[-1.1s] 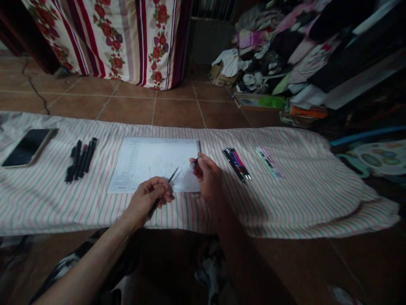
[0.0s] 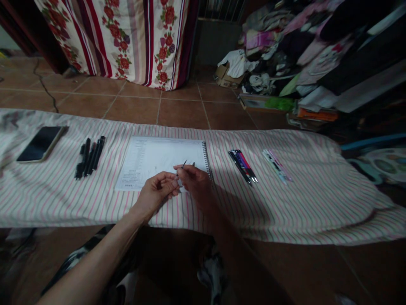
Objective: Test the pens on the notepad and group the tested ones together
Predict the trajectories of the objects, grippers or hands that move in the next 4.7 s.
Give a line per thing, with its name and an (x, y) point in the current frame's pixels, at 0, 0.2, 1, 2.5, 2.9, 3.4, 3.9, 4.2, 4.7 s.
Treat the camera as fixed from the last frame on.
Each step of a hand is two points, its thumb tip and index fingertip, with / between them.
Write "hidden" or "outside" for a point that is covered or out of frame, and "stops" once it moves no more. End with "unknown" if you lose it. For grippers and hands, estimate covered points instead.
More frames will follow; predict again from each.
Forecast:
black pen barrel with refill: (170, 183) (171, 183) (168, 180) (165, 181) (162, 180) (161, 177) (160, 176) (161, 176) (162, 179)
right hand: (178, 169)/(174, 169) (180, 170)/(176, 170) (184, 170)/(183, 172) (193, 163)/(191, 167) (193, 162)/(192, 164) (187, 164)/(185, 166) (188, 162)/(188, 165) (188, 162)/(188, 166) (184, 165)/(183, 168)

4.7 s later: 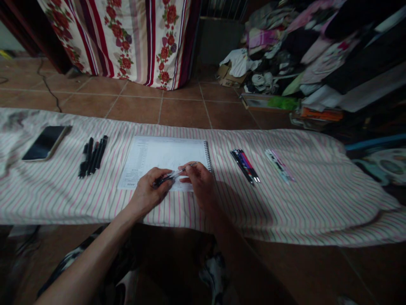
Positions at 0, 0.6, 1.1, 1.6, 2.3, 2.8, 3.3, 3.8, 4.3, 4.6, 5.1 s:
black pen barrel with refill: (164, 179) (164, 179) (163, 179) (164, 181) (168, 179) (166, 171) (170, 169) (170, 171) (167, 174) stops
black pen grip with silver tip: hidden hidden hidden (194, 166) (194, 170) (194, 167) (203, 162) (197, 162) (192, 164) stops
left hand: (171, 181)/(173, 175) (173, 180)/(173, 177) (171, 180)/(172, 176) (174, 180)/(176, 177) (175, 177)/(177, 179) (175, 171)/(174, 171) (178, 169)/(177, 167) (178, 169)/(178, 170) (182, 173)/(182, 174) (183, 174)/(183, 176) (185, 175)/(184, 172)
right hand: (186, 164)/(185, 168) (189, 164)/(186, 168) (186, 165)/(184, 169) (178, 171)/(177, 177) (195, 163)/(192, 162) (193, 170)/(196, 171) (203, 162)/(200, 168) (196, 165)/(193, 164) (190, 166)/(188, 166) stops

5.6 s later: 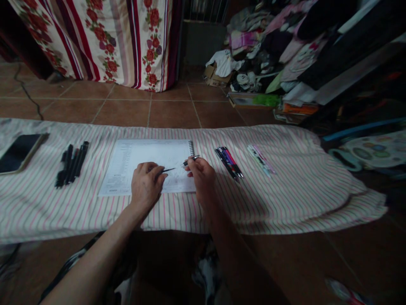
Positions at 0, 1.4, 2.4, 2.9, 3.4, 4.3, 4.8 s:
black pen barrel with refill: (152, 174) (153, 174) (155, 178) (156, 180) (155, 180) (154, 179) (151, 186)
black pen grip with silver tip: (190, 161) (185, 160) (175, 164) (174, 164) (174, 164) (173, 164) (173, 174)
left hand: (165, 174)/(164, 168) (161, 175)/(161, 174) (164, 175)/(164, 176) (163, 179)/(166, 174) (162, 176)/(166, 176) (161, 177)/(166, 176) (160, 182)/(165, 181)
right hand: (189, 158)/(188, 160) (184, 158)/(182, 159) (173, 164)/(172, 163) (172, 165)/(171, 163) (173, 165)/(172, 163) (170, 166)/(170, 164) (168, 174)/(168, 173)

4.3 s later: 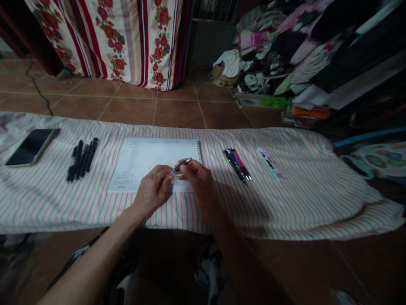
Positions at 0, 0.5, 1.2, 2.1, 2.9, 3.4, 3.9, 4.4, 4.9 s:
black pen barrel with refill: (162, 178) (159, 185) (156, 188) (155, 198) (161, 193) (160, 195) (158, 195) (159, 196) (163, 193)
black pen grip with silver tip: (183, 164) (182, 174) (181, 187) (183, 198) (184, 188) (185, 190) (182, 192) (183, 195) (182, 179)
left hand: (170, 176)/(175, 175) (169, 181)/(173, 180) (168, 189)/(169, 184) (167, 202)/(171, 198) (170, 195)/(172, 193) (169, 196)/(170, 192) (169, 197)/(169, 190) (169, 198)/(171, 192) (176, 191)/(175, 200)
right hand: (180, 166)/(179, 164) (178, 174)/(177, 173) (173, 189)/(175, 188) (174, 198)/(174, 209) (177, 190)/(180, 184) (177, 192)/(176, 191) (176, 188)/(180, 201) (176, 185)/(181, 203) (179, 183)/(178, 175)

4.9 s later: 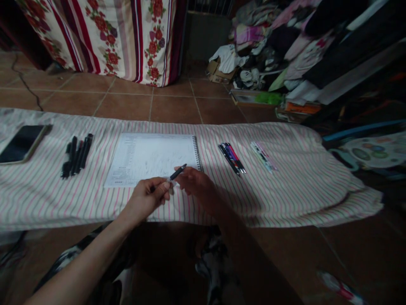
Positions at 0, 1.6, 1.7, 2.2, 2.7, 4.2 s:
black pen grip with silver tip: (178, 172) (175, 166) (177, 166) (178, 164) stops
left hand: (173, 184)/(172, 193) (175, 177)/(176, 186) stops
right hand: (176, 176)/(175, 169) (180, 165)/(170, 162) (178, 167)/(171, 164) (176, 167)/(172, 169) unknown

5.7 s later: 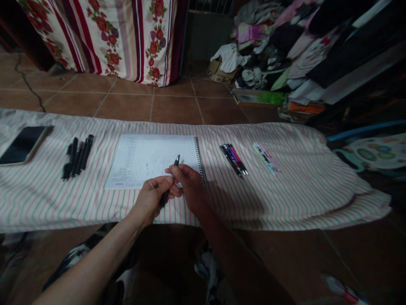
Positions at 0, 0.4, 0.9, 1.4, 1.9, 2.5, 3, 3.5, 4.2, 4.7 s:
black pen barrel with refill: (167, 190) (168, 191) (152, 175) (152, 174) (151, 173) (159, 167) (168, 169) (198, 159) (194, 174) (197, 173)
black pen grip with silver tip: (176, 164) (178, 163) (144, 154) (144, 154) (140, 154) (144, 155) (146, 159) (177, 148) (175, 172) (179, 167)
left hand: (178, 178)/(179, 188) (178, 178)/(180, 187) (147, 165)/(152, 161) (148, 167)/(151, 163) (145, 164)/(150, 162) (157, 164)/(163, 160) (162, 164)/(164, 164) (179, 175)/(185, 171) (177, 195)/(180, 187) (174, 193)/(180, 185)
right hand: (173, 166)/(169, 172) (173, 166)/(169, 173) (156, 193)/(160, 161) (154, 193)/(160, 164) (148, 199)/(159, 162) (159, 185)/(166, 161) (168, 174)/(172, 163) (193, 155)/(188, 153) (177, 168)/(175, 171) (180, 166)/(177, 167)

